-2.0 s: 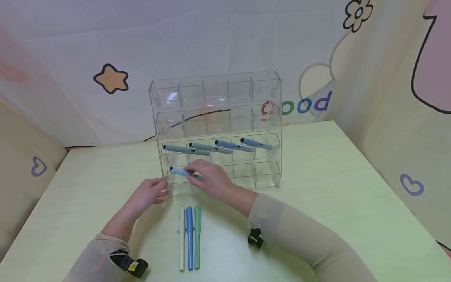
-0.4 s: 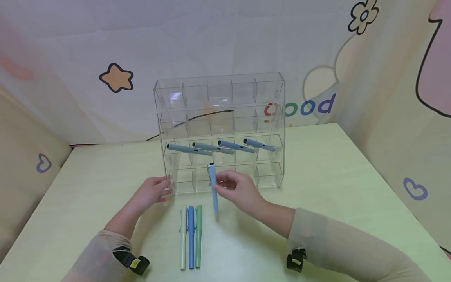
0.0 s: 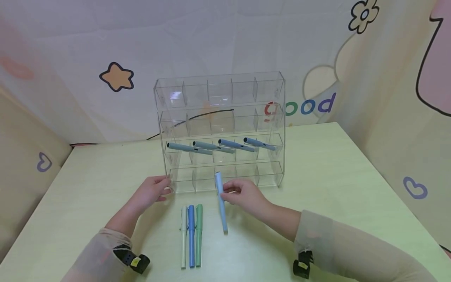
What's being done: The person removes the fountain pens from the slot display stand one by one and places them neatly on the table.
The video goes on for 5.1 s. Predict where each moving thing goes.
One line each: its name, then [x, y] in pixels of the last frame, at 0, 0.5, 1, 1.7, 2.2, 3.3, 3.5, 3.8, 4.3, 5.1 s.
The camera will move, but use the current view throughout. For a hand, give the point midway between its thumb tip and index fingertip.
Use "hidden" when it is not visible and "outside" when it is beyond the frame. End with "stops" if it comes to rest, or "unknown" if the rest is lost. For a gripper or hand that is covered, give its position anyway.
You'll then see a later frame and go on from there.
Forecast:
light blue fountain pen: [222, 202] [228, 220] [233, 219] [236, 218] [230, 228] [209, 235] stops
right hand: [223, 190] [225, 206] [228, 207] [231, 207] [225, 206] [210, 208] [209, 208] [211, 203] [225, 195] [256, 155]

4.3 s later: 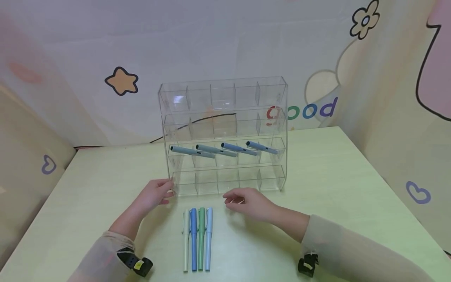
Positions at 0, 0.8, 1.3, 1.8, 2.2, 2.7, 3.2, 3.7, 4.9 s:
slate blue fountain pen: [262, 147] [262, 147] [262, 147] [261, 147] [262, 141] [263, 138] [260, 150] [250, 184] [236, 222]
right hand: [227, 198] [259, 158] [260, 147] [254, 147] [258, 141] [262, 139] [260, 151] [249, 176] [237, 196]

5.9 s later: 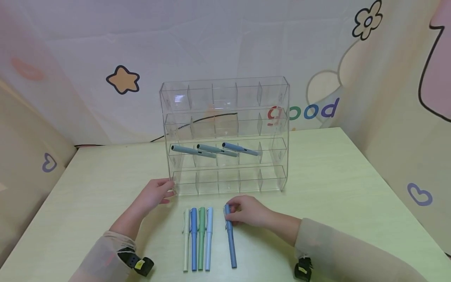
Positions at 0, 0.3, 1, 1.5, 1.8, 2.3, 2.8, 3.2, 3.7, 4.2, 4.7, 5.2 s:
slate blue fountain pen: [230, 236] [230, 237] [218, 239] stops
steel blue fountain pen: [240, 149] [240, 149] [240, 149] [240, 149] [240, 149] [240, 149] [240, 149] [238, 148] [240, 144] [242, 139] [247, 159] [244, 191]
right hand: [228, 208] [226, 208] [220, 209] [221, 205] [226, 189] [237, 169] [240, 147] [233, 148] [234, 143] [241, 140] [247, 154] [244, 176]

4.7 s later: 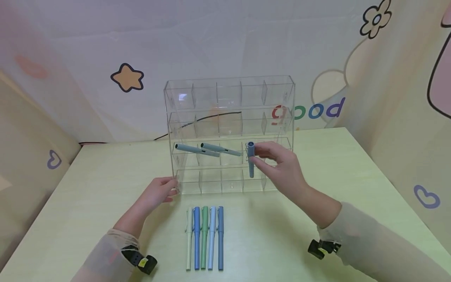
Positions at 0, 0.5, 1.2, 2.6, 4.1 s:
steel blue fountain pen: [252, 159] [248, 190] [241, 221] [233, 237] [228, 238]
right hand: [251, 154] [248, 176] [242, 193] [231, 208] [234, 158]

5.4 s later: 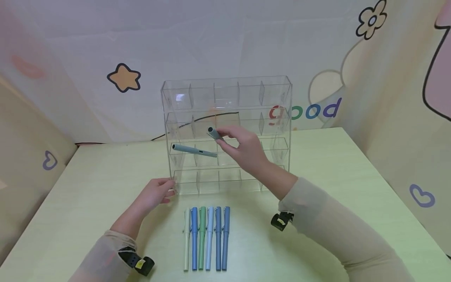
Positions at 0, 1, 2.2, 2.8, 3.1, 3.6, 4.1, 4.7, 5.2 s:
gray-green fountain pen: [216, 136] [240, 176] [240, 224] [250, 229] [250, 230] [245, 235] [236, 236] stops
right hand: [219, 138] [241, 170] [241, 201] [240, 209] [241, 207] [240, 207] [235, 208] [235, 208] [236, 201]

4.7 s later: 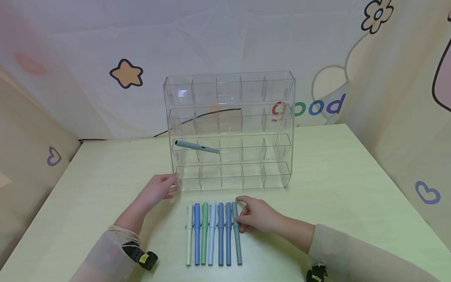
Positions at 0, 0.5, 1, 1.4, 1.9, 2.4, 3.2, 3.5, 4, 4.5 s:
gray-teal fountain pen: [197, 146] [197, 146] [197, 146] [197, 146] [197, 146] [195, 148] [195, 144] [197, 145] [206, 149] [229, 166]
right hand: [237, 204] [238, 198] [236, 176] [224, 159] [211, 153] [197, 146] [195, 144] [197, 145] [207, 151] [231, 167]

